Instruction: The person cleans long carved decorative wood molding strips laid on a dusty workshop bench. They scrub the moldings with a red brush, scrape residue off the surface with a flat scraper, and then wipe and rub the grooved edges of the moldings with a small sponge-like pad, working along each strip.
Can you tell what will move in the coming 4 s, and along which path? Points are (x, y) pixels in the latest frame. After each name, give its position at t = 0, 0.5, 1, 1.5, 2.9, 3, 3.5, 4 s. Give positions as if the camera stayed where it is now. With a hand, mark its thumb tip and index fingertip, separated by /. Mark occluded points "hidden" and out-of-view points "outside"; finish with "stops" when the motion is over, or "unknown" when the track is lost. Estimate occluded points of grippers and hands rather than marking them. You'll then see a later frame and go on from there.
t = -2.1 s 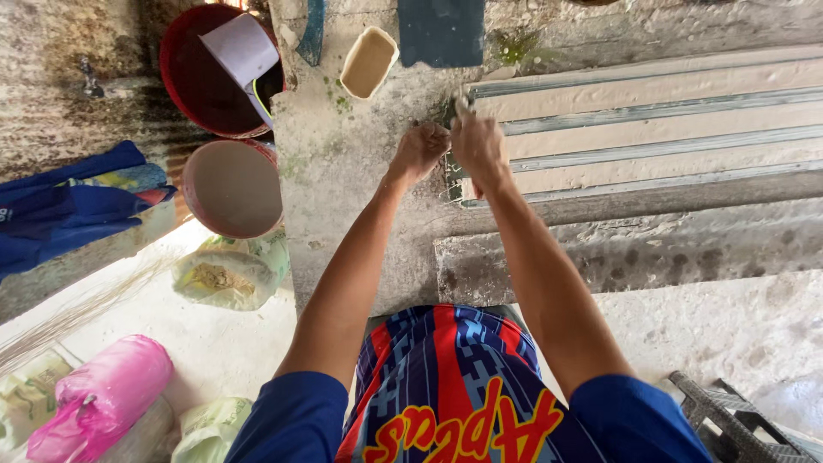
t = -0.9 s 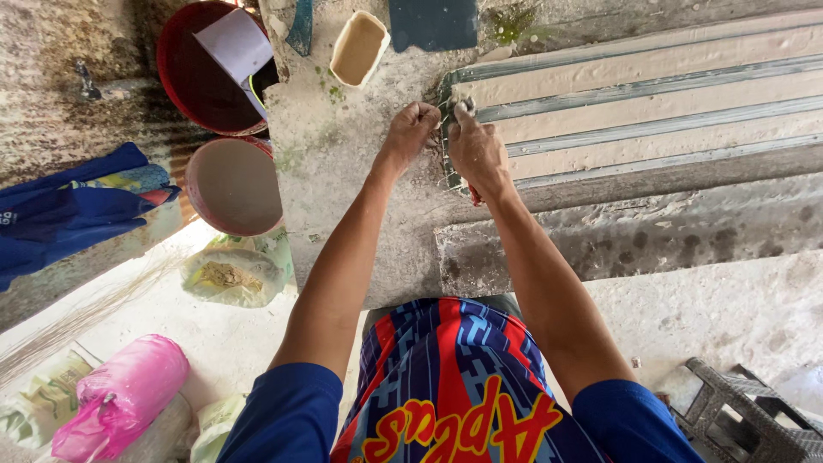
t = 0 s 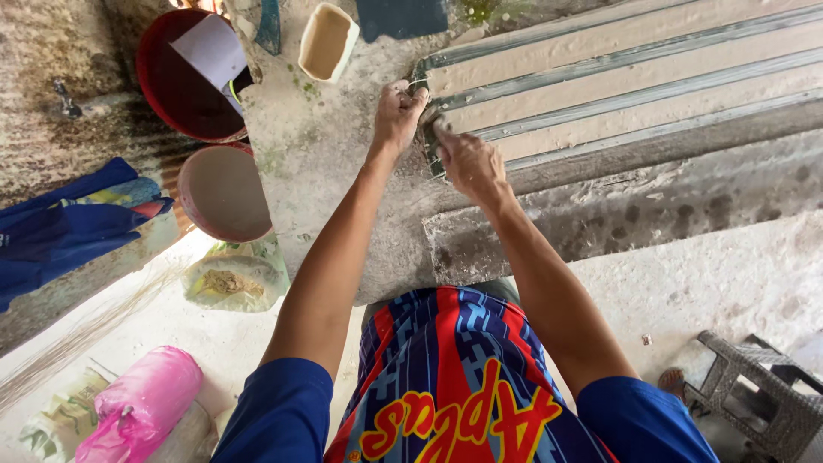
red-handled metal scraper: (453, 148) (482, 208) (502, 187) (524, 168) (732, 293) (770, 299) outside outside
left hand: (434, 78)/(408, 69) (428, 136)/(411, 130) (455, 140)/(446, 150) (410, 144)/(406, 159) (757, 189)/(735, 180) outside/(803, 172) outside outside
right hand: (448, 138)/(443, 120) (484, 213)/(481, 209) (496, 188)/(483, 170) (521, 178)/(509, 157) (735, 290)/(731, 285) (773, 294)/(775, 287) outside outside

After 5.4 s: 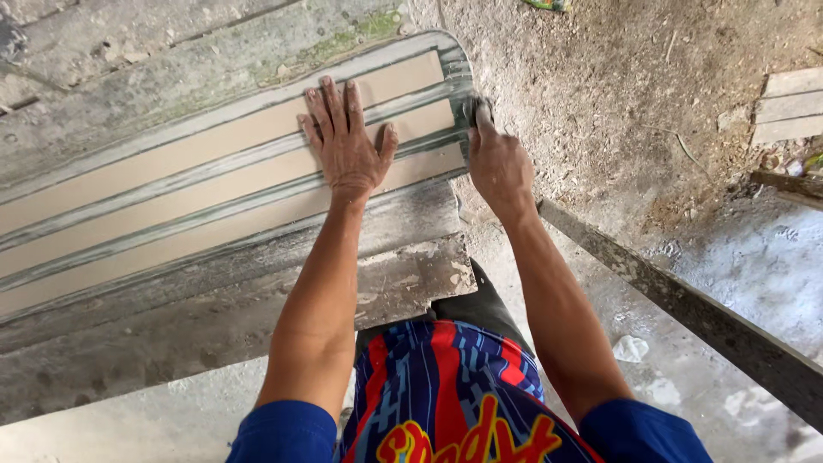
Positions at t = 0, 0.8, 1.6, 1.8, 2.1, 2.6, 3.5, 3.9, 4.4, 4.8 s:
red-handled metal scraper: (486, 134) (479, 160) (467, 75) (476, 104) (482, 124) (488, 133) (482, 151) (483, 175) (475, 186) (476, 200)
left hand: (388, 128)/(347, 85) (395, 126)/(355, 84) (398, 128)/(358, 85) (399, 128)/(358, 85) (397, 130)/(358, 89) (395, 126)/(354, 84) (394, 124)/(354, 80) (396, 123)/(356, 80) (383, 119)/(341, 79) (404, 99)/(358, 62)
right hand: (475, 148)/(480, 127) (471, 166)/(475, 139) (463, 86)/(470, 71) (467, 97)/(471, 80) (472, 124)/(476, 102) (478, 135)/(485, 111) (475, 167)/(479, 145) (475, 180)/(481, 155) (467, 189)/(475, 165) (472, 201)/(470, 183)

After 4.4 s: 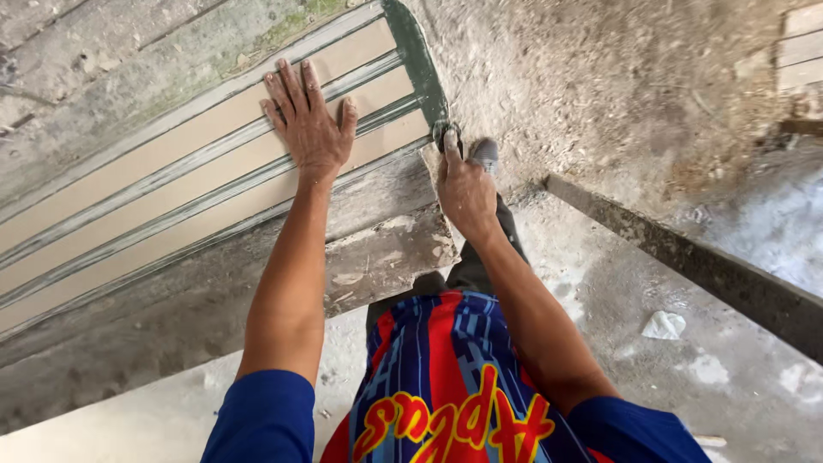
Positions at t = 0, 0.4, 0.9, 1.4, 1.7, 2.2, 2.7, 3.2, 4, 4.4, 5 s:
red-handled metal scraper: (451, 154) (458, 171) (442, 141) (449, 104) (431, 94) (407, 61) (387, 35) (413, 56) (452, 140) (432, 139) (448, 112)
left hand: (347, 95)/(302, 59) (366, 71)/(316, 39) (371, 81)/(324, 50) (371, 85)/(323, 58) (370, 87)/(321, 59) (372, 89)/(322, 61) (374, 87)/(327, 58) (374, 84)/(327, 57) (402, 92)/(381, 44) (333, 125)/(268, 118) (359, 118)/(291, 97)
right hand: (443, 159)/(450, 132) (452, 172)/(451, 154) (434, 133)/(423, 121) (428, 77)/(417, 65) (418, 77)/(404, 76) (403, 59)/(389, 59) (386, 41)/(376, 36) (406, 55)/(397, 33) (446, 144)/(446, 121) (434, 162)/(431, 128) (439, 116)/(440, 95)

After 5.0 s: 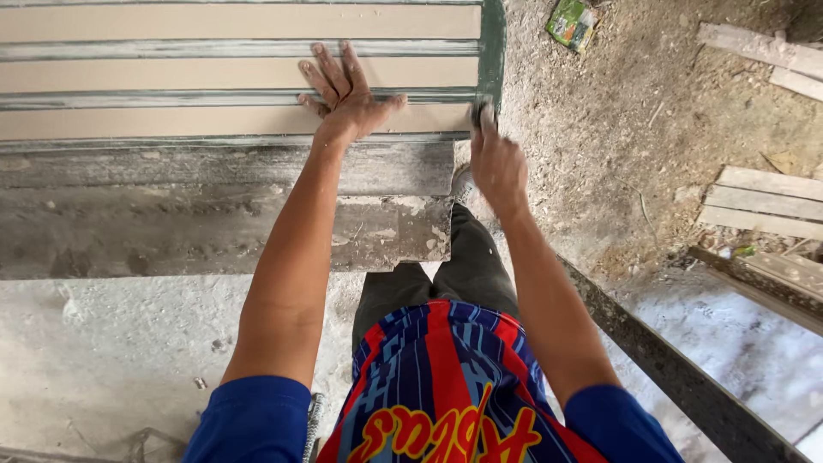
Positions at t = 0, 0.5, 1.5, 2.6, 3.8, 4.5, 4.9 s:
red-handled metal scraper: (486, 131) (499, 74) outside outside outside outside outside
left hand: (404, 99)/(342, 48) (399, 88)/(344, 42) (305, 25)/(245, 24) (303, 21)/(243, 20) (301, 20)/(230, 12) (302, 19)/(234, 10) (301, 20)/(238, 11)
right hand: (478, 132)/(484, 114) (495, 86)/(491, 58) outside outside outside outside outside

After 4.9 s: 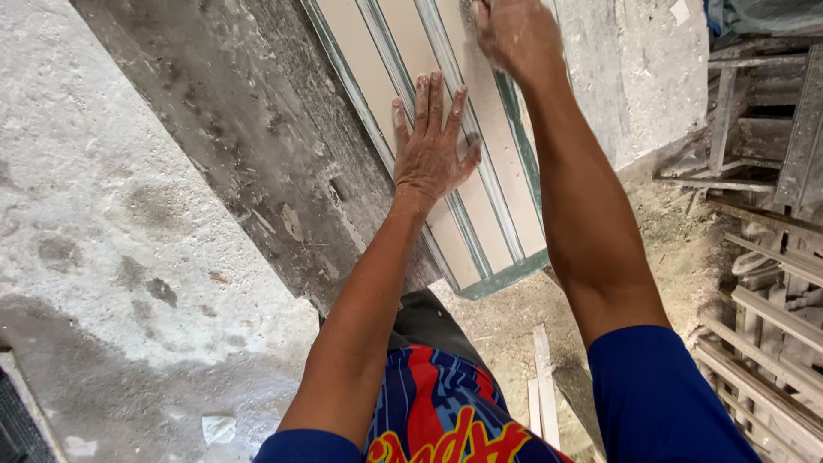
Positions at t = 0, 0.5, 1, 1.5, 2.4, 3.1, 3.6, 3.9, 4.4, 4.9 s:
red-handled metal scraper: (484, 8) (495, 25) (516, 83) (532, 95) (589, 314) (554, 282) (555, 278) (538, 211) (528, 144) (525, 136)
left hand: (475, 143)/(460, 84) (476, 146)/(461, 87) (476, 147)/(462, 86) (469, 150)/(457, 91) (474, 151)/(465, 100) (463, 153)/(448, 104) (472, 148)/(459, 97) (467, 143)/(457, 93) (463, 176)/(433, 93) (460, 196)/(437, 96)
right hand: (481, 12)/(488, 15) (492, 27)/(497, 15) (514, 80)/(511, 68) (522, 79)/(509, 68) (587, 294)/(577, 288) (546, 280)/(546, 264) (545, 266)/(550, 244) (534, 228)/(538, 209) (526, 155)/(533, 148) (521, 144)/(528, 123)

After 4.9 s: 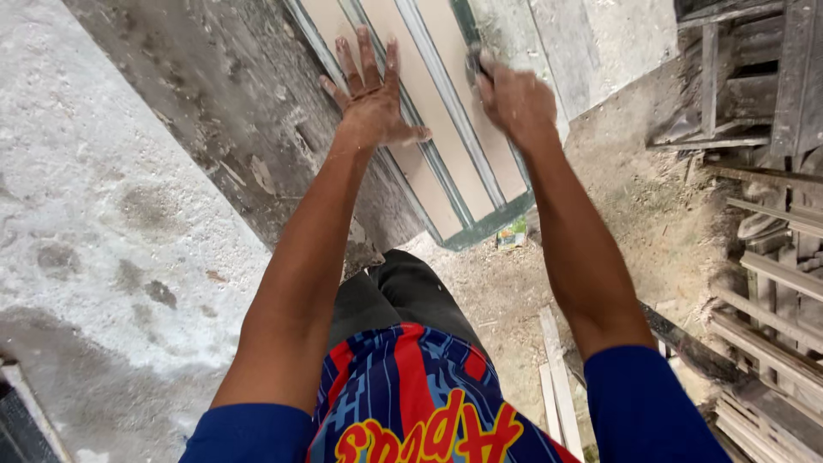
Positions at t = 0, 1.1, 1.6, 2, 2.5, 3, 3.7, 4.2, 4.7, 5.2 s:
red-handled metal scraper: (486, 73) (532, 157) (526, 158) (484, 40) (508, 208) (524, 229) (503, 195) (492, 164) (484, 126) (450, 64)
right hand: (482, 80)/(488, 60) (534, 170)/(538, 158) (524, 167)/(529, 155) (474, 32)/(483, 21) (503, 213)/(508, 193) (510, 226)/(515, 208) (491, 196)/(496, 176) (480, 159)/(483, 142) (474, 125)/(473, 103) outside

